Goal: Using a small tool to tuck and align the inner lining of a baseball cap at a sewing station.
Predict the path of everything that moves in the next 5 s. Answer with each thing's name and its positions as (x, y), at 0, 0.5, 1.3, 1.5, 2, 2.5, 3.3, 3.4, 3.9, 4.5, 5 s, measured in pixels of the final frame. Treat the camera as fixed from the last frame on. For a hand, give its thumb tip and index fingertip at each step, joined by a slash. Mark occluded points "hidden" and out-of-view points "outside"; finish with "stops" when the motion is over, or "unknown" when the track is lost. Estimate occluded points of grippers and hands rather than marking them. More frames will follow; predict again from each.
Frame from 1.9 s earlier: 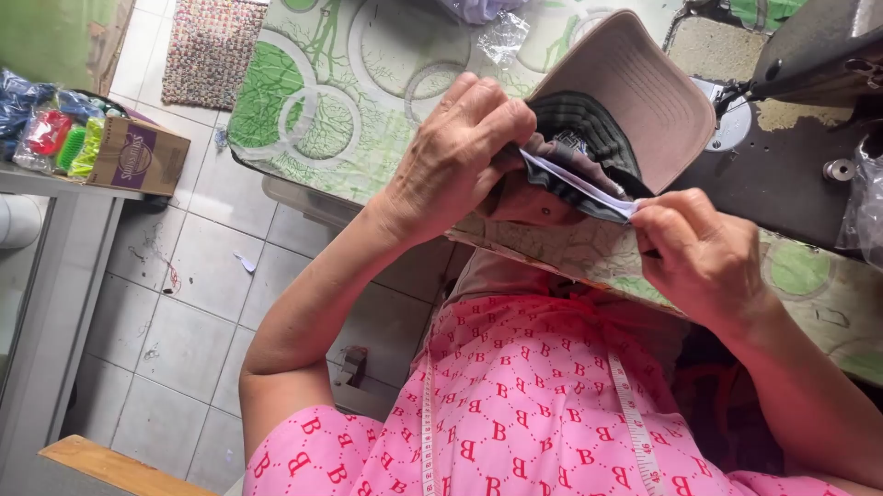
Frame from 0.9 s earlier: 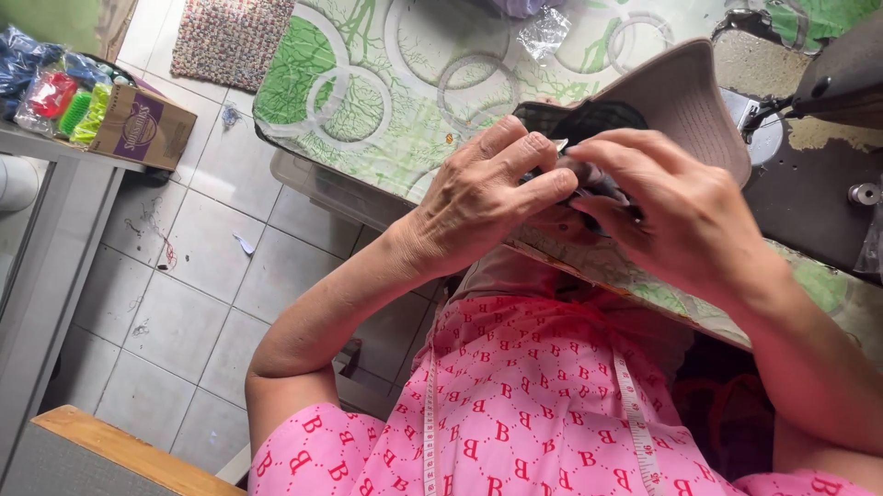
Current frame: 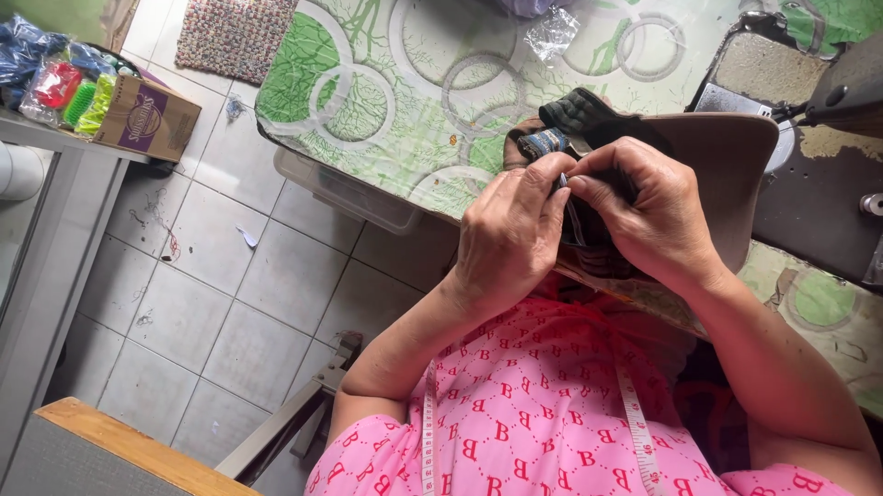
brown baseball cap: (651, 172) (649, 169) (650, 166) (651, 163) (648, 165) (655, 168) (657, 172) (655, 171) (657, 172) (682, 178) (683, 188)
left hand: (563, 188)/(568, 161) (572, 176)/(574, 160) (565, 194)/(584, 188) (579, 194)/(593, 179) (571, 197)/(596, 179) (582, 202)/(599, 175) (597, 203)/(613, 204) (590, 203)/(614, 205) (583, 202)/(614, 185) (632, 218)/(646, 199) (631, 216)/(648, 209)
right hand: (571, 180)/(579, 178) (579, 185)/(586, 168) (592, 200)/(594, 198) (593, 191)/(595, 187) (588, 214)/(604, 194) (605, 215)/(601, 212) (613, 240)/(612, 226) (615, 228)/(613, 226) (612, 217)/(621, 217) (646, 243)/(648, 236) (758, 233)/(734, 219)

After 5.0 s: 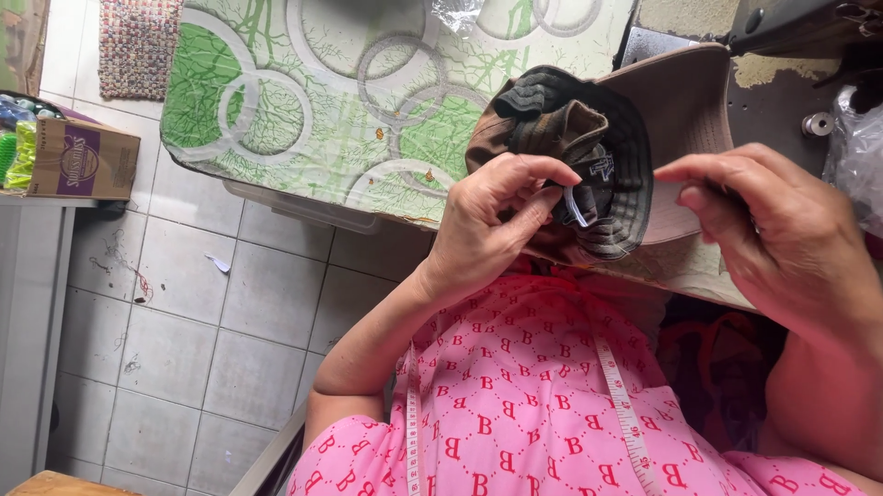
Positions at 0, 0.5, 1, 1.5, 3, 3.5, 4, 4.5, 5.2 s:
brown baseball cap: (604, 154) (617, 159) (611, 207) (618, 198) (612, 235) (614, 232) (625, 236) (621, 216) (665, 217)
small metal thread snips: hidden hidden hidden hidden (722, 240) (744, 253) (745, 255) (747, 257) (825, 287)
left hand: (559, 191)/(572, 182) (527, 120)/(544, 102) (554, 237)/(501, 190) (553, 223)/(550, 197) (529, 306)/(556, 280) (587, 307)/(546, 279) (570, 281)/(583, 281) (524, 226)/(553, 230) (628, 278)/(619, 211)
right hand: (689, 187)/(663, 176) (613, 249)/(610, 222) (720, 191)/(705, 186) (641, 285)/(645, 262) (669, 258)/(647, 242) (666, 280)/(643, 243) (708, 279)/(648, 273) (672, 297)/(638, 241) (743, 282)/(738, 236)

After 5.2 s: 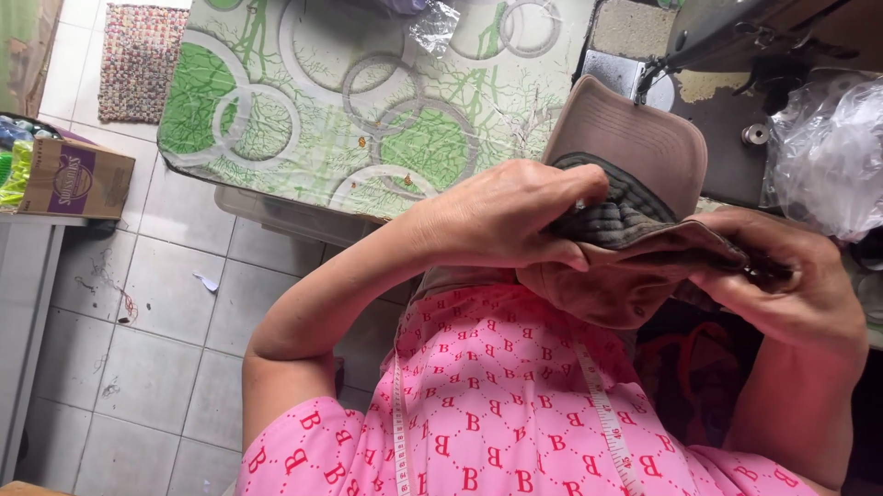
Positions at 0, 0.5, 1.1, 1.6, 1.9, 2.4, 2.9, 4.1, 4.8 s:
brown baseball cap: (621, 214) (593, 203) (578, 170) (554, 158) (562, 162) (552, 158) (542, 160) stops
small metal thread snips: (763, 273) (738, 279) (745, 258) hidden hidden hidden hidden hidden hidden
left hand: (589, 266)/(579, 206) (558, 206)/(553, 206) (546, 195)/(544, 208) (539, 223)/(528, 199) (542, 219)/(520, 200) (530, 227)/(527, 242) (529, 233)/(527, 241) (540, 203)/(528, 189) (505, 201)/(517, 186)
right hand: (695, 272)/(687, 231) (684, 262)/(678, 229) (662, 275)/(673, 187) (592, 215)/(597, 201) (618, 212)/(635, 194) (638, 208)/(632, 231) (633, 218)/(625, 232) (596, 189)/(581, 175) (598, 157)/(593, 164)

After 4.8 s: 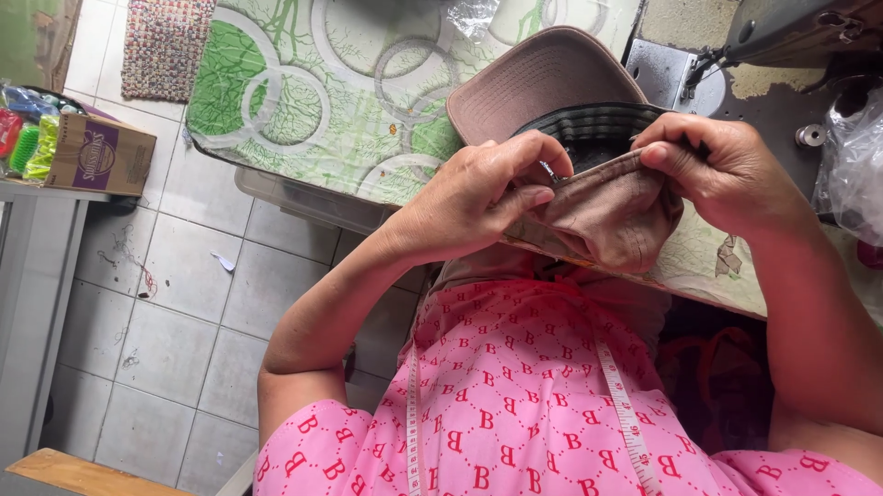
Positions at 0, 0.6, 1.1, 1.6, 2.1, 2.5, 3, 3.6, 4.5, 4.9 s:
brown baseball cap: (579, 149) (574, 150) (584, 153) (568, 139) (586, 104) (597, 105) (585, 99) (579, 106) (587, 117) (592, 121)
small metal thread snips: hidden hidden hidden hidden hidden hidden hidden (631, 167) (616, 180) (627, 177)
left hand: (545, 195)/(560, 179) (526, 217)/(558, 177) (574, 185)/(580, 181) (545, 189)/(580, 186) (599, 164)/(616, 128) (593, 166)/(611, 133) (594, 158)/(615, 124) (584, 163)/(607, 140) (581, 175)/(601, 150) (585, 171)/(604, 151)
right hand: (643, 151)/(635, 158) (639, 146)/(633, 160) (630, 164)/(622, 178) (600, 152)/(589, 152) (598, 185)/(616, 163) (678, 172)/(676, 162) (665, 115)/(642, 103) (619, 185)/(626, 157) (612, 181)/(611, 170) (608, 193)/(614, 192)

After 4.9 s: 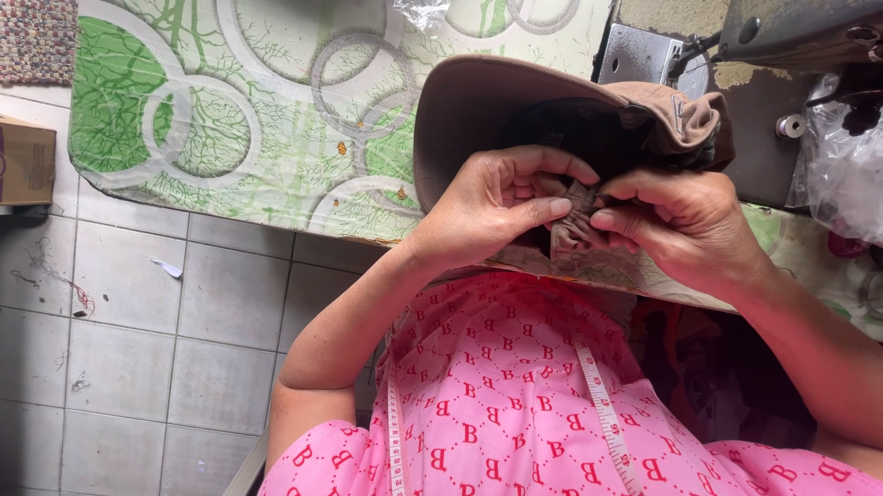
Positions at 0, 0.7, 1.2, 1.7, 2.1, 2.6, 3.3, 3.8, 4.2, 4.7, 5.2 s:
brown baseball cap: (577, 141) (578, 141) (575, 142) (578, 139) (577, 135) (539, 131) (558, 122) (561, 126) (562, 126) (568, 131) (565, 134)
small metal thread snips: (617, 201) (623, 202) (618, 203) (630, 196) (670, 143) (650, 158) (624, 178) (610, 181) (616, 180) (616, 184) (603, 185)
left hand: (574, 204)/(594, 179) (572, 205)/(593, 179) (570, 205)/(590, 182) (573, 203)/(591, 181) (566, 193)/(578, 184) (594, 177)/(621, 138) (570, 183)/(586, 149) (566, 190)/(589, 160) (569, 187)/(583, 154) (566, 181)/(569, 168) (554, 188)/(561, 169)
right hand: (597, 219)/(603, 217) (609, 216)/(608, 193) (611, 217)/(604, 200) (597, 210)/(604, 205) (631, 157)/(627, 120) (598, 115)/(553, 85) (601, 197)/(596, 177) (595, 197)/(587, 188) (587, 198)/(590, 191) (586, 197)/(590, 180) (575, 198)/(575, 185)

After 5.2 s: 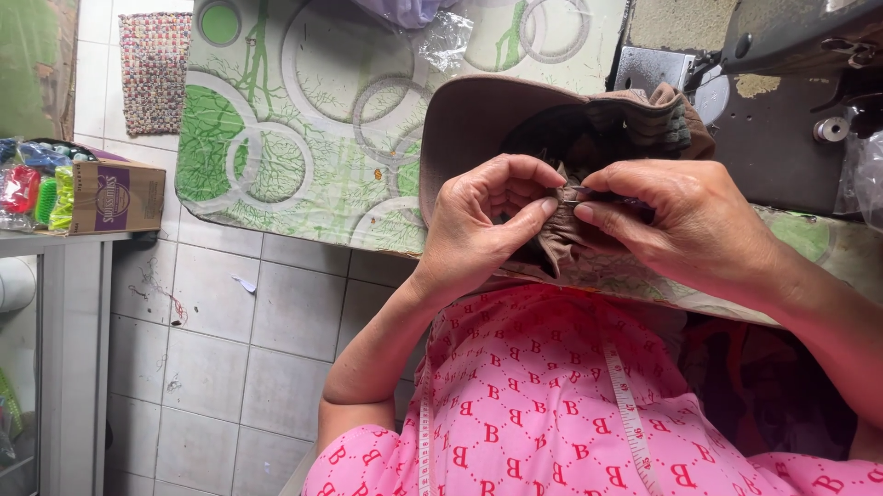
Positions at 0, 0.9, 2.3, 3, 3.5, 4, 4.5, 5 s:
brown baseball cap: (563, 154) (564, 164) (537, 195) (568, 175) (569, 114) (564, 106) (555, 114) (562, 119)
small metal thread snips: (607, 198) (617, 193) (643, 201) (728, 148) (671, 153) (627, 157) (641, 159) (628, 163)
left hand: (556, 202)/(560, 185) (568, 220)/(564, 199) (506, 240)/(541, 219) (582, 199)/(588, 180) (577, 147)/(579, 121) (565, 141)/(545, 124) (569, 154)/(560, 142) (562, 153)/(570, 140)
right hand: (581, 211)/(581, 199) (590, 209)/(595, 209) (606, 206)/(610, 198) (687, 141)/(698, 102) (594, 149)/(617, 126) (595, 156)/(624, 164) (614, 153)/(624, 160) (595, 178)/(601, 169)

